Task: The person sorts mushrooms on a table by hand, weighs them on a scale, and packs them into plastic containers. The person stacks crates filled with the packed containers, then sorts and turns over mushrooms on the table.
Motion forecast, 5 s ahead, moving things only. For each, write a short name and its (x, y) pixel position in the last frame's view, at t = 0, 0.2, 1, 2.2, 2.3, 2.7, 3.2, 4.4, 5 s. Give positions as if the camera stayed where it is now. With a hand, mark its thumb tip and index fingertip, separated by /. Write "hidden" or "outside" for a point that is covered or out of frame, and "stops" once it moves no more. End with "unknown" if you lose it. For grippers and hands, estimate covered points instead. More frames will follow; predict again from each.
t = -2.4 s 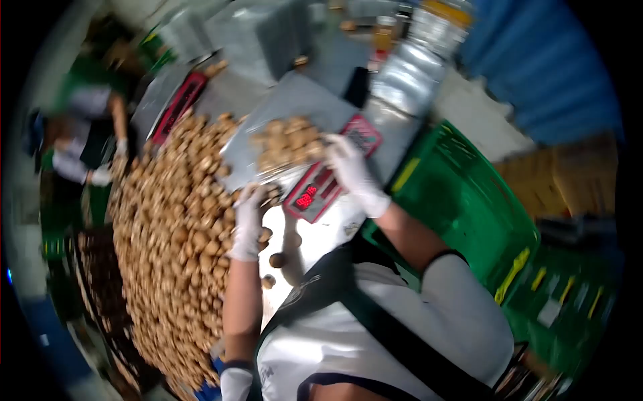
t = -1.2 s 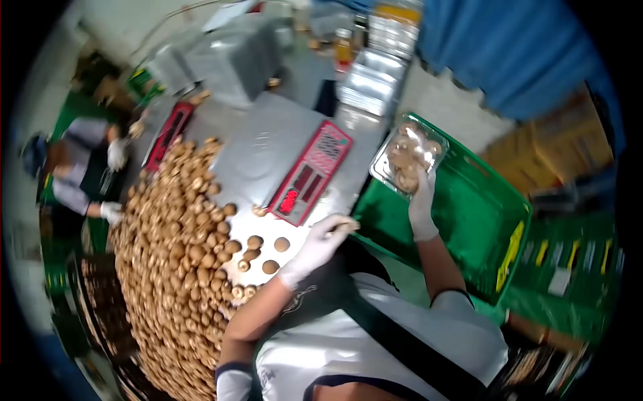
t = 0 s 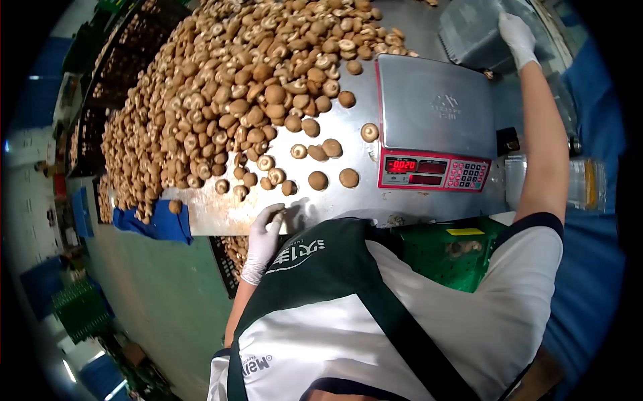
clear plastic clamshell container: hidden (477, 31) (467, 90) (450, 108) stops
handful of brown mushrooms: (323, 151) (323, 151) (313, 153) (270, 199) (277, 203) (267, 193) (270, 205) (249, 233) (229, 276)
few small brown mushrooms: hidden hidden hidden hidden hidden hidden (255, 109) (217, 192) (178, 264)
left hand: (281, 216)/(283, 207) (271, 218)/(273, 212) (326, 172)/(317, 144) (251, 185)/(276, 183) (252, 189)/(277, 185) (250, 187)/(267, 173) (252, 196)/(272, 183) (227, 233)/(236, 219) (210, 282)/(212, 269)
right hand: (500, 12)/(504, 14) (499, 12)/(502, 11) (472, 121)/(469, 119) (256, 198)/(250, 178) (263, 164)/(263, 146) (287, 133)/(286, 118) (257, 123)/(258, 103) (207, 185)/(210, 187) (168, 267)/(165, 259)

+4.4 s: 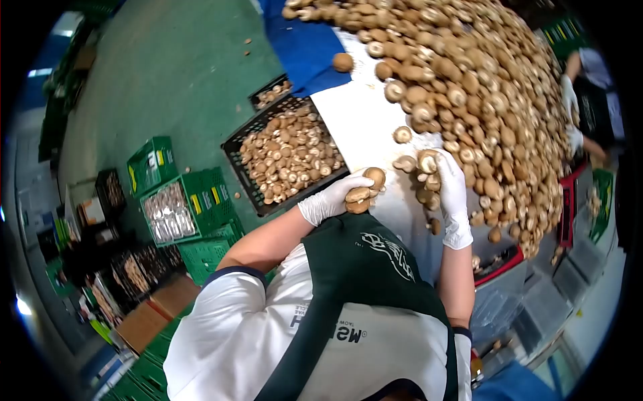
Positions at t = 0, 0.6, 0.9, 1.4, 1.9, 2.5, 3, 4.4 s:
handful of brown mushrooms: (364, 190) (293, 172) (359, 170) (493, 327) (495, 315) stops
handful of brown mushrooms: hidden hidden hidden hidden hidden hidden (451, 188) (421, 205)
few small brown mushrooms: (429, 168) (276, 106) hidden hidden hidden hidden hidden hidden
left hand: (370, 180)/(382, 177) (272, 160)/(285, 150) (349, 172)/(355, 146) (497, 337)/(516, 332) (499, 318)/(515, 318) (473, 186)/(487, 174) (451, 186)/(460, 175) (426, 184)/(435, 195)
right hand: (438, 156)/(427, 150) (262, 91)/(267, 77) (349, 162)/(356, 146) (504, 334)/(514, 331) (518, 325)/(524, 321) (467, 201)/(481, 191) (497, 236)/(495, 218) (466, 205)/(481, 192)

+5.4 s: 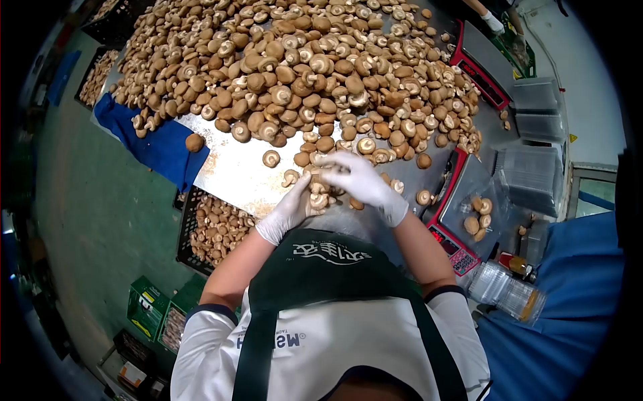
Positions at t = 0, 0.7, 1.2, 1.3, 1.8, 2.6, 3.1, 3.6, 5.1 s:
handful of brown mushrooms: (318, 193) (302, 191) (306, 199) (309, 200) (307, 207) (301, 203) (280, 217) (219, 263) (494, 221)
mushroom with pale open underside: hidden hidden hidden hidden hidden (395, 148) (331, 155) (142, 205) hidden
round brown mushroom: hidden hidden (360, 109) (361, 126) (308, 198) hidden hidden hidden hidden
left hand: (306, 170)/(329, 173) (287, 172)/(313, 177) (295, 176)/(321, 174) (300, 176)/(323, 174) (300, 188)/(320, 188) (292, 183)/(315, 189) (264, 205)/(284, 202) (201, 261)/(208, 248) (490, 231)/(500, 216)
right hand: (326, 168)/(322, 154) (408, 124)/(398, 117) (365, 111)/(366, 108) (368, 128)/(364, 126) (315, 118)/(320, 105) (389, 143)/(390, 134) (337, 158)/(338, 156) (145, 202)/(147, 194) (490, 231)/(501, 217)

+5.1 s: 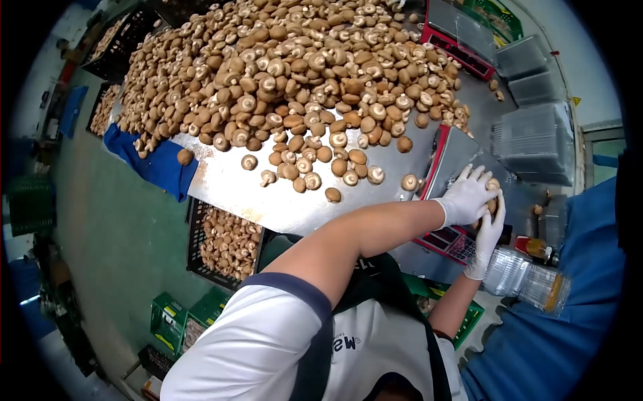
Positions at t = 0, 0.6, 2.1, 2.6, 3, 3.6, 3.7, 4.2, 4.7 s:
handful of brown mushrooms: (490, 195) (475, 196) stops
small bunch of mushrooms: hidden hidden (294, 206) (289, 223) (288, 220) (289, 220) (289, 220) (290, 222) (290, 208)
large white-stemmed mushroom: hidden hidden hidden hidden hidden hidden (369, 117) (377, 118) (312, 154)
left hand: (484, 207)/(494, 189) (290, 213)/(294, 204) (300, 211)/(300, 195) (292, 207)/(304, 206) (288, 204)/(301, 203) (288, 203)/(300, 202) (288, 203)/(301, 202) (288, 205)/(302, 205) (283, 188)/(300, 183)
right hand: (488, 208)/(498, 191) (404, 167)/(402, 150) (382, 169)/(383, 160) (344, 192)/(347, 180) (387, 176)/(387, 166) (366, 141)/(363, 120) (362, 153)/(358, 131) (371, 127)/(379, 113) (320, 164)/(318, 145)

